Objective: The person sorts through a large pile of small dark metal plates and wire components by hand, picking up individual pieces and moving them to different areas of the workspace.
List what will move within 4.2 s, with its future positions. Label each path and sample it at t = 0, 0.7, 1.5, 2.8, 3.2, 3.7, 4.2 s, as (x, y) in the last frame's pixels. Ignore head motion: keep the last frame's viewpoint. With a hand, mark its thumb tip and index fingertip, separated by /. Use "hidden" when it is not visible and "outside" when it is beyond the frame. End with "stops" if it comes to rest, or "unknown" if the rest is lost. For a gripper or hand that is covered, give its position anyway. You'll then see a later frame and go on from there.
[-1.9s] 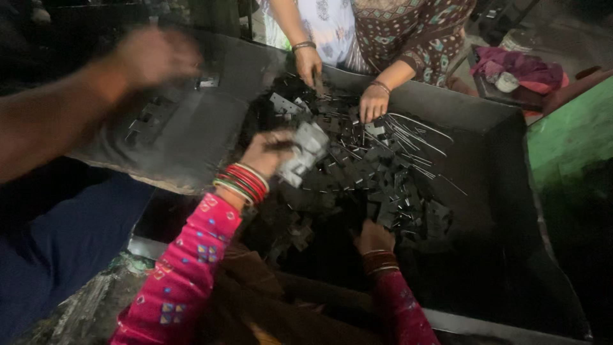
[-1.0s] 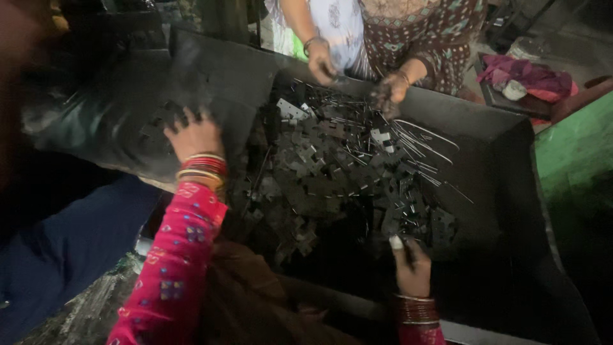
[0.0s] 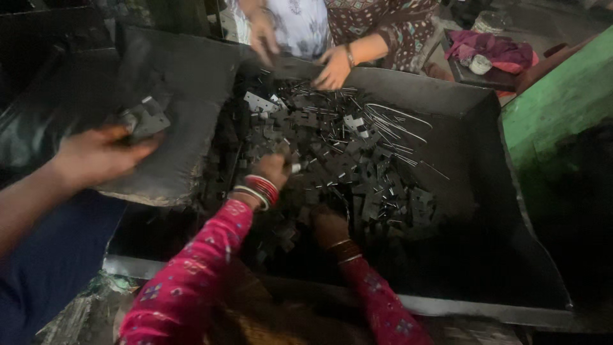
notched metal hinge plate: (285, 158) (333, 215) hidden (161, 128) (161, 128) (161, 128) hidden
notched metal hinge plate: hidden hidden hidden (279, 158) (302, 152) (340, 213) hidden
left hand: (289, 164)/(290, 155) (341, 230)/(327, 213) (158, 127)/(158, 127) (292, 179)/(292, 171) (297, 150)/(296, 143) (333, 220)/(331, 214) (164, 114)/(159, 107)
right hand: (312, 222)/(315, 220) (356, 205)/(339, 214) (316, 224)/(317, 214) (311, 230)/(308, 221) (378, 206)/(377, 201) (362, 209)/(353, 209) (365, 223)/(373, 205)

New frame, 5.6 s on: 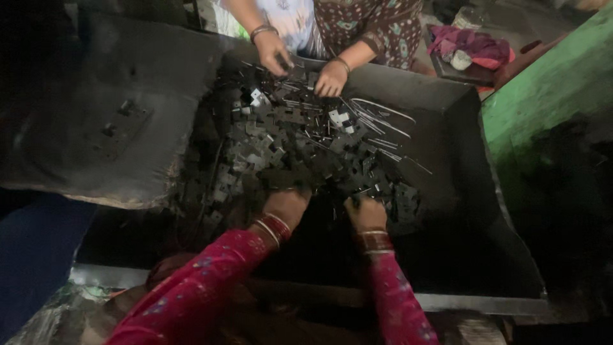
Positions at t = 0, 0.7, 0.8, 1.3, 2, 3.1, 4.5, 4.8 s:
notched metal hinge plate: (287, 179) (324, 191) (330, 192) (253, 168) (115, 124) (115, 124) hidden hidden
notched metal hinge plate: hidden hidden hidden hidden hidden (311, 149) (112, 126) (112, 126)
left hand: (298, 203)/(300, 198) (323, 196)/(321, 184) (334, 205)/(330, 188) (234, 140)/(233, 145) (291, 193)/(292, 177) (291, 160)/(302, 142) (233, 127)/(225, 108) (292, 203)/(293, 195)
right hand: (345, 197)/(359, 202) (394, 209)/(386, 206) (366, 211)/(362, 214) (351, 209)/(356, 204) (381, 207)/(385, 202) (376, 201)/(386, 202) (349, 230)/(355, 216) (405, 212)/(405, 199)

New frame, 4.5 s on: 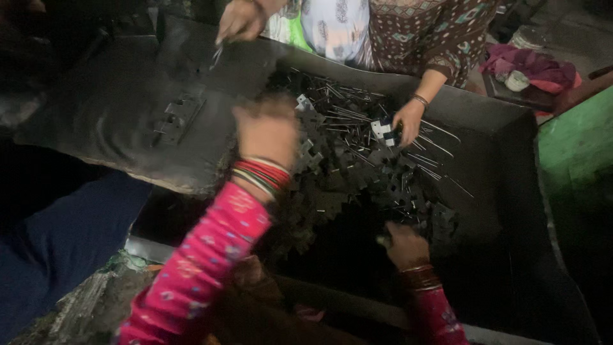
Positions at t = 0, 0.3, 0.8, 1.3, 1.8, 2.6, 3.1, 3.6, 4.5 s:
notched metal hinge plate: hidden (432, 204) (391, 186) (352, 170) (372, 211) hidden hidden hidden hidden
notched metal hinge plate: hidden hidden hidden hidden hidden hidden (494, 225) (369, 188) (378, 216)
left hand: (285, 125)/(280, 107) (328, 205)/(330, 198) (326, 199)/(329, 193) (352, 164)/(346, 147) (368, 215)/(365, 208) (299, 146)/(295, 140) (336, 211)/(342, 201) (366, 169)/(371, 174) (389, 227)/(378, 210)
right hand: (382, 240)/(390, 227) (447, 230)/(449, 217) (376, 229)/(382, 225) (453, 227)/(445, 221) (390, 229)/(376, 228) (400, 248)/(413, 225) (497, 252)/(504, 237) (491, 239)/(472, 237) (408, 230)/(394, 227)

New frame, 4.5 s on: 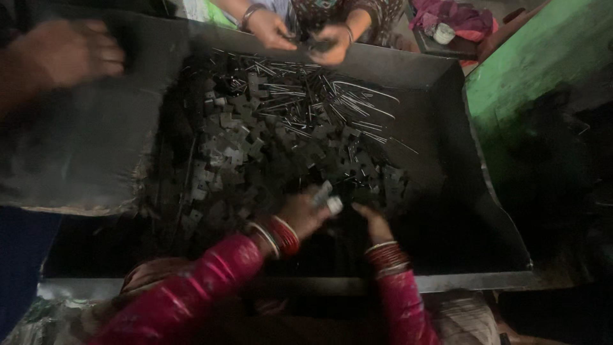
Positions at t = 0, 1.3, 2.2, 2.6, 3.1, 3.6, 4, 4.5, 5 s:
notched metal hinge plate: hidden (406, 191) (275, 155) (283, 174) (315, 207) (172, 169) (66, 140) stops
notched metal hinge plate: hidden hidden hidden hidden hidden hidden (360, 193) (286, 180) (277, 155)
left hand: (335, 206)/(325, 191) (271, 206)/(266, 207) (281, 148)/(274, 137) (279, 155)/(283, 149) (304, 212)/(303, 203) (86, 124)/(75, 129) (263, 212)/(266, 204) (293, 187)/(294, 169) (277, 155)/(280, 144)
right hand: (358, 204)/(346, 202) (413, 209)/(415, 191) (326, 200)/(348, 198) (366, 183)/(367, 187) (334, 201)/(315, 203) (349, 241)/(350, 227) (379, 195)/(383, 184) (323, 201)/(333, 193) (387, 191)/(376, 190)

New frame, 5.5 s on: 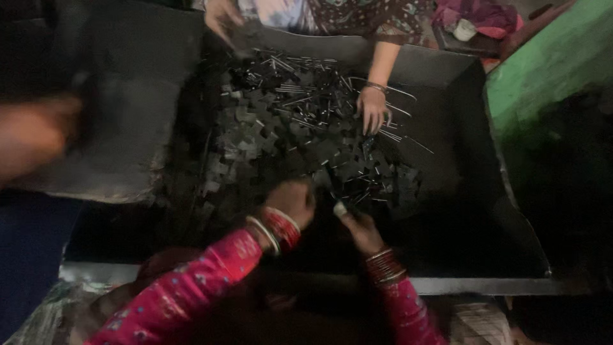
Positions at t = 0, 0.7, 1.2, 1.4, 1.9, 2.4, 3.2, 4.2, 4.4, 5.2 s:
notched metal hinge plate: (324, 190) (96, 112) (96, 112) (96, 112) (96, 112) hidden hidden hidden hidden hidden
notched metal hinge plate: hidden hidden (411, 213) (383, 199) (291, 154) (327, 206) hidden hidden hidden hidden
notched metal hinge plate: hidden hidden hidden hidden hidden hidden hidden (298, 161) (301, 166) (327, 194)
thin metal hinge pin: hidden hidden hidden hidden (370, 208) (331, 194) hidden hidden hidden hidden
left hand: (311, 200)/(308, 197) (235, 130)/(232, 119) (286, 219)/(280, 220) (294, 204)/(292, 193) (291, 163)/(289, 128) (320, 221)/(318, 199) (117, 111)/(83, 80) (291, 167)/(288, 147) (294, 166)/(290, 145) (314, 206)/(312, 192)
right hand: (344, 209)/(336, 201) (344, 235)/(357, 230) (410, 200)/(396, 206) (350, 202)/(361, 202) (394, 195)/(389, 188) (344, 208)/(338, 204) (361, 219)/(364, 207) (341, 181)/(353, 183) (326, 188)/(328, 174) (353, 198)/(347, 194)

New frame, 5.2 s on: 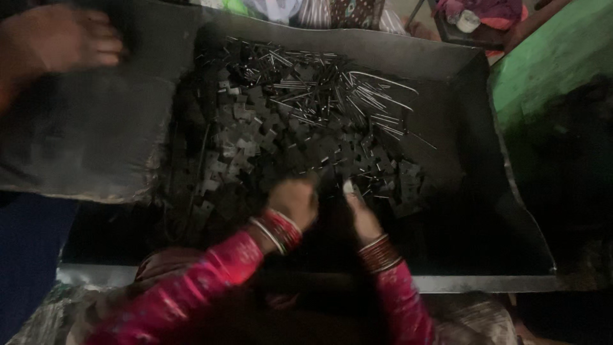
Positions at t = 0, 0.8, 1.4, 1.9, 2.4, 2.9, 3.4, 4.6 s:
notched metal hinge plate: (326, 190) (81, 113) hidden hidden hidden hidden hidden hidden
notched metal hinge plate: hidden (364, 193) (285, 153) (322, 164) (321, 179) (180, 99) (82, 117) hidden
notched metal hinge plate: hidden hidden hidden hidden hidden hidden (395, 198) (312, 140)
left hand: (313, 201)/(311, 187) (263, 169)/(261, 169) (285, 150)/(282, 134) (312, 184)/(311, 156) (309, 187)/(311, 180) (182, 122)/(182, 128) (217, 138)/(211, 139) (293, 154)/(299, 129)
right hand: (353, 194)/(346, 190) (367, 189)/(373, 179) (337, 186)/(345, 175) (378, 183)/(372, 186) (352, 236)/(350, 217) (364, 208)/(369, 196) (400, 193)/(402, 194) (405, 184)/(389, 182)

